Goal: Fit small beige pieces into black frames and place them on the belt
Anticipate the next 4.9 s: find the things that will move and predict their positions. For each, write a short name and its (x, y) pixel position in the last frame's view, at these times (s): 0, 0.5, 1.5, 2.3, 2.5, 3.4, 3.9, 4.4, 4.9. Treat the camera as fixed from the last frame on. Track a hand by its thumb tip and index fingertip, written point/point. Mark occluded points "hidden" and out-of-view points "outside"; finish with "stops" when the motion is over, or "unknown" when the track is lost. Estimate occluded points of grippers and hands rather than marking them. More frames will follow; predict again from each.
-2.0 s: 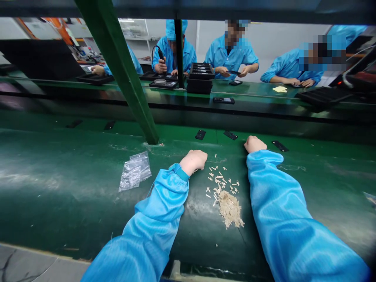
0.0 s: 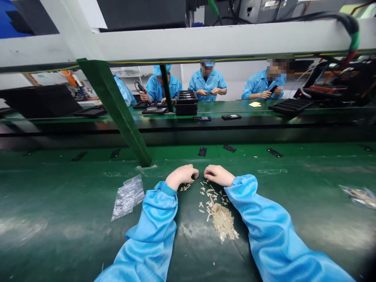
small beige adhesive piece: hidden hidden hidden (213, 154) (213, 155) (215, 163) (212, 159) (213, 158) (214, 161)
left hand: (191, 181)/(196, 179) (191, 182)/(194, 181) (192, 181)/(193, 183) (212, 152)/(212, 155) (213, 156)/(211, 155) (217, 161)/(212, 165) (212, 157)/(210, 162) (210, 158)/(209, 163) (211, 162)/(210, 167)
right hand: (206, 176)/(206, 178) (206, 175)/(206, 178) (206, 176)/(206, 178) (211, 157)/(215, 160) (213, 155)/(216, 159) (218, 157)/(220, 161) (215, 159)/(212, 162) (221, 155)/(224, 167) (216, 160)/(217, 166)

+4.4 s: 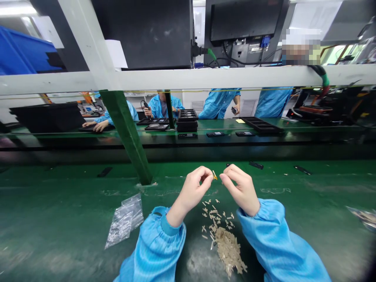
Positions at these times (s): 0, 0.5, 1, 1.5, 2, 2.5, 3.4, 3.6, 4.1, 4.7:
black plastic frame: (229, 165) (229, 165) (229, 165) (229, 165) (244, 163) (216, 158) hidden (218, 167) hidden hidden
small beige adhesive piece: (214, 176) (216, 180) (212, 178) (215, 176) hidden hidden (223, 178) (224, 178) (222, 184) (223, 187)
left hand: (212, 176)/(211, 182) (213, 181)/(212, 187) (211, 176)/(207, 180) (211, 176)/(208, 179) (206, 172)/(203, 177) (213, 173)/(212, 175) (214, 185)/(215, 199) (215, 188)/(216, 198) (211, 186)/(213, 197) (212, 186)/(219, 197)
right hand: (222, 174)/(225, 186) (217, 179)/(219, 186) (219, 180)/(222, 189) (219, 173)/(218, 177) (239, 165)/(242, 163) (215, 163)/(218, 149) (228, 178)/(231, 183) (227, 178)/(230, 184) (224, 180)/(228, 186) (224, 180)/(227, 187)

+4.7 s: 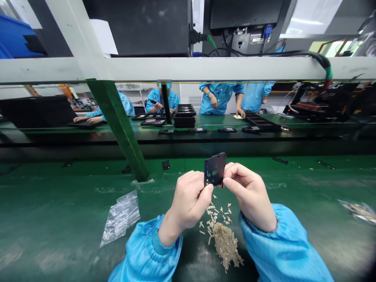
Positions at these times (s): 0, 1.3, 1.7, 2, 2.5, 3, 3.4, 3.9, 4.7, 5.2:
black plastic frame: (215, 169) (213, 173) (213, 180) (213, 182) (215, 178) (216, 178) (219, 174) (218, 175) (215, 178) (213, 178)
small beige adhesive piece: (222, 185) (222, 195) (220, 204) (220, 207) (220, 206) (219, 208) (223, 203) (224, 200) (224, 201) hidden
left hand: (211, 183)/(218, 195) (203, 186)/(208, 198) (201, 193)/(204, 203) (200, 195)/(201, 205) (206, 189)/(197, 200) (206, 191)/(199, 201) (212, 186)/(201, 200) (211, 184)/(201, 207) (213, 187)/(207, 214) (214, 189)/(207, 218)
right hand: (223, 178)/(227, 185) (223, 187)/(229, 196) (219, 195)/(228, 204) (218, 198)/(228, 207) (222, 196)/(224, 201) (217, 199)/(223, 204) (224, 191)/(225, 197) (224, 187)/(227, 195) (223, 192)/(231, 196) (231, 194)/(231, 196)

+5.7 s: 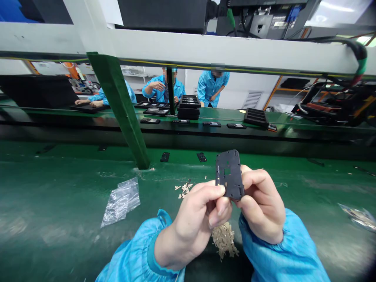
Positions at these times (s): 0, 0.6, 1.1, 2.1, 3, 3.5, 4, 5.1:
black plastic frame: (229, 175) (226, 174) (230, 176) hidden (238, 162) (239, 162) (252, 165) (252, 165)
black plastic frame: (201, 157) (201, 157) (201, 157) (201, 157) (201, 157) (201, 157) (227, 158) (236, 160)
left hand: (225, 186)/(217, 219) (226, 187)/(222, 219) (226, 187)/(217, 218) (211, 162)/(212, 173) (189, 183)/(191, 181) (192, 182)/(190, 184) (197, 182)/(202, 185) (198, 171)/(199, 173)
right hand: (243, 196)/(241, 195) (235, 190)/(237, 183) (252, 194)/(243, 204) (239, 154)/(237, 163) (232, 168)/(233, 164) (230, 165)/(231, 163) (223, 163)/(221, 161) (202, 174)/(203, 172)

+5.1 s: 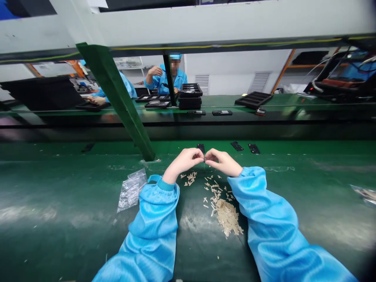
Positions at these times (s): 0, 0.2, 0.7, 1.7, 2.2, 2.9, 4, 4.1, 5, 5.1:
small beige adhesive piece: (204, 160) (203, 161) (203, 165) (198, 169) (205, 157) (207, 154) (209, 155) (209, 155) (212, 150) (210, 150)
left hand: (201, 159)/(202, 161) (200, 158)/(201, 161) (196, 162)/(198, 166) (197, 171)/(196, 168) (207, 155)/(203, 154) (207, 153)/(206, 156) (207, 156)/(208, 159) (208, 153)/(208, 157) (212, 152)/(212, 154) (212, 152)/(210, 151)
right hand: (205, 162)/(206, 160) (203, 162)/(206, 159) (204, 168)/(202, 167) (201, 170)/(201, 170) (204, 157)/(207, 159) (208, 155)/(207, 158) (210, 156)/(209, 156) (210, 154)/(209, 155) (214, 151)/(212, 149) (213, 152)/(207, 151)

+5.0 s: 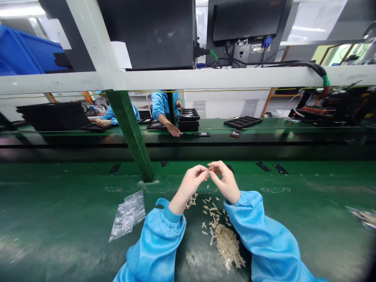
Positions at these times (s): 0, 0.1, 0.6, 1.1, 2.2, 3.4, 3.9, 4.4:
black plastic frame: (230, 168) (230, 168) (230, 168) (230, 168) (230, 168) (230, 168) (246, 166) (252, 165)
left hand: (209, 173)/(209, 175) (209, 173)/(207, 172) (206, 173)/(200, 169) (208, 173)/(209, 176) (204, 174)/(205, 179) (206, 178)/(204, 180) (205, 175)/(207, 177) (208, 179)/(209, 182)
right hand: (210, 172)/(208, 170) (210, 172)/(205, 172) (206, 175)/(206, 178) (210, 170)/(212, 172) (213, 172)/(216, 180) (212, 177)/(208, 179) (244, 169)/(244, 165) (253, 166)/(256, 161)

